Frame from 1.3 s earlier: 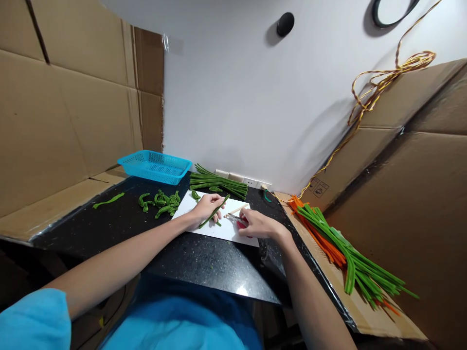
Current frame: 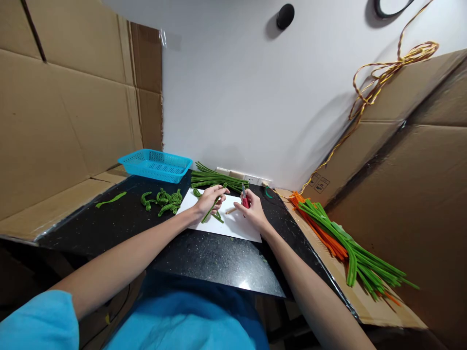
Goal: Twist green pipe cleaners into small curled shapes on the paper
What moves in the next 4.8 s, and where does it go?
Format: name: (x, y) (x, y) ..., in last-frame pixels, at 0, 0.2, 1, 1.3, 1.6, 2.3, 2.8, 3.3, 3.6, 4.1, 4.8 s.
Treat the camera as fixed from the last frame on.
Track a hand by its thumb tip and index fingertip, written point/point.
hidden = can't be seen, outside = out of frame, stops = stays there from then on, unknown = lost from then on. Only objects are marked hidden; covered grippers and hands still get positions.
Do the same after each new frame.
green pipe cleaner: (212, 208) (216, 206) (227, 214) (224, 213) (224, 210) (224, 212) (224, 211) (224, 215) (223, 213) (216, 207) (211, 209)
left hand: (226, 189)/(228, 193) (229, 191)/(229, 198) (236, 198)/(230, 203) (235, 196)/(230, 205) (236, 197)/(231, 205) (236, 197)/(230, 203) (236, 198)/(232, 204) (235, 198)/(230, 201) (236, 207)/(233, 201) (228, 194)/(229, 197) (226, 188)/(224, 191)
right hand: (235, 203)/(243, 202) (231, 199)/(237, 200) (233, 198)/(238, 198) (233, 198)/(237, 197) (233, 198)/(238, 199) (235, 200)/(236, 203) (235, 201)/(236, 203) (234, 201)/(236, 203) (234, 200)/(237, 203) (240, 195)/(244, 201) (235, 205)/(231, 191)

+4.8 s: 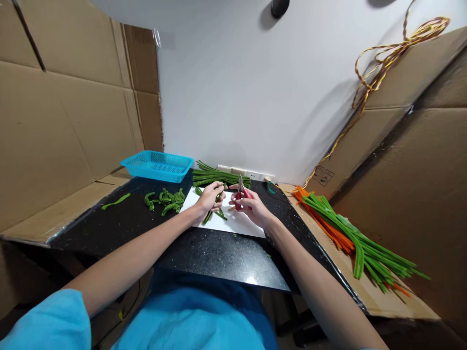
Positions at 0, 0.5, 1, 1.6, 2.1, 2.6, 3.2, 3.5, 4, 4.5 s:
red-handled pliers: (241, 193) (253, 189) (250, 192) (249, 193) (242, 198) (240, 199) (240, 200) (241, 200) (241, 199) (237, 200)
green pipe cleaner: (213, 206) (214, 203) (214, 204) (214, 206) (215, 202) (216, 202) (216, 203) (214, 201) (217, 192) (217, 190)
right hand: (237, 202)/(233, 188) (242, 187)/(246, 192) (241, 193)/(247, 197) (237, 194)/(245, 201) (230, 202)/(238, 207) (229, 208)/(235, 209) (230, 208)/(236, 210) (231, 207)/(236, 210) (230, 206)/(238, 207) (226, 206)/(232, 209)

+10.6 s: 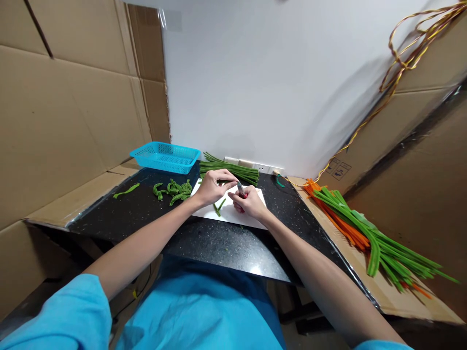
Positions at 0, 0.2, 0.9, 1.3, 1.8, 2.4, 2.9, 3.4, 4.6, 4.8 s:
red-handled pliers: (242, 193) (241, 193) (247, 194) (245, 195) (243, 197) (244, 196) (244, 195) (251, 192) (253, 187) (253, 186)
green pipe cleaner: (223, 182) (223, 182) hidden hidden hidden hidden hidden (227, 188) (232, 198) (240, 199)
green pipe cleaner: hidden hidden hidden hidden hidden hidden hidden hidden (226, 198) (225, 186)
left hand: (237, 182)/(239, 184) (237, 182)/(239, 184) (234, 185)/(238, 187) (230, 186)/(235, 189) (230, 190)/(232, 192) (229, 190)/(232, 193) (231, 190)/(234, 191) (234, 185)/(235, 186) (240, 180)/(241, 182) (237, 178)/(238, 180)
right hand: (227, 194)/(240, 205) (227, 195)/(240, 206) (240, 193)/(247, 204) (243, 194)/(247, 198) (244, 197)/(249, 198) (244, 197)/(248, 199) (243, 197)/(247, 199) (246, 190)/(249, 198) (240, 183)/(241, 188) (242, 183)/(242, 187)

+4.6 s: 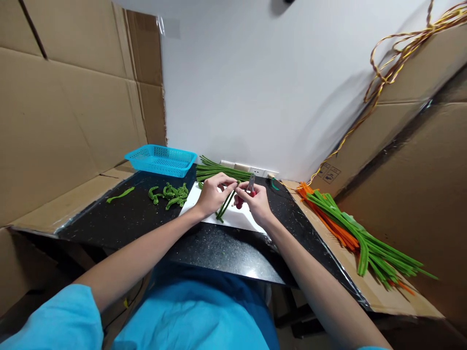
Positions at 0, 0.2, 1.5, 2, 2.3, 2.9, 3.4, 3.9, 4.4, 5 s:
green pipe cleaner: (228, 201) (237, 202) (239, 190) (247, 194) (254, 197) (241, 204) (241, 207) (249, 205) (254, 208) (246, 217)
green pipe cleaner: (224, 202) (223, 190) hidden hidden (228, 202) stops
left hand: (237, 184)/(237, 185) (234, 182)/(235, 184) (230, 189)/(229, 200) (232, 188)/(230, 195) (238, 189)/(241, 191) (236, 179)/(232, 181) (238, 182)/(233, 184) (239, 185)/(232, 189) (242, 190)/(234, 194) (241, 188)/(234, 188)
right hand: (237, 187)/(238, 192) (239, 186)/(239, 191) (246, 191)/(246, 194) (245, 187)/(247, 192) (249, 183)/(250, 189) (238, 190)/(239, 194) (237, 192)/(238, 195) (240, 194)/(243, 199) (242, 199)/(245, 204) (241, 200)/(242, 203)

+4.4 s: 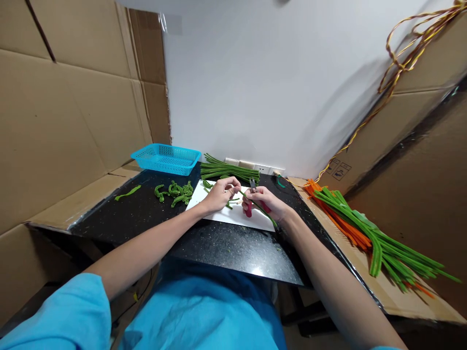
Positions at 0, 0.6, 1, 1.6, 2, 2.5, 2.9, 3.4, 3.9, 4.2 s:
red-handled pliers: (253, 194) (251, 196) (260, 187) (261, 185) (261, 184) (245, 191) (239, 198) (254, 190) stops
green pipe cleaner: (259, 206) (251, 215) (246, 200) (235, 181) (217, 169) (212, 168) (222, 177) (233, 189) (225, 175) (216, 165)
green pipe cleaner: (233, 199) (233, 199) (233, 199) (233, 199) (233, 199) (233, 199) (217, 200) (235, 189) (227, 176) (222, 167)
left hand: (246, 188)/(238, 192) (245, 186)/(239, 186) (253, 201)/(246, 202) (239, 182)/(237, 186) (220, 169)/(221, 173) (212, 168)/(210, 173) (221, 179)/(214, 184) (234, 190)/(232, 194) (231, 172)/(221, 184) (224, 166)/(211, 181)
right hand: (247, 197)/(250, 202) (245, 198)/(247, 201) (245, 186)/(248, 191) (250, 181)/(252, 189) (252, 182)/(253, 188) (240, 196)/(239, 196) (238, 200)/(238, 202) (251, 190)/(251, 194) (251, 187)/(251, 187) (252, 189)/(252, 194)

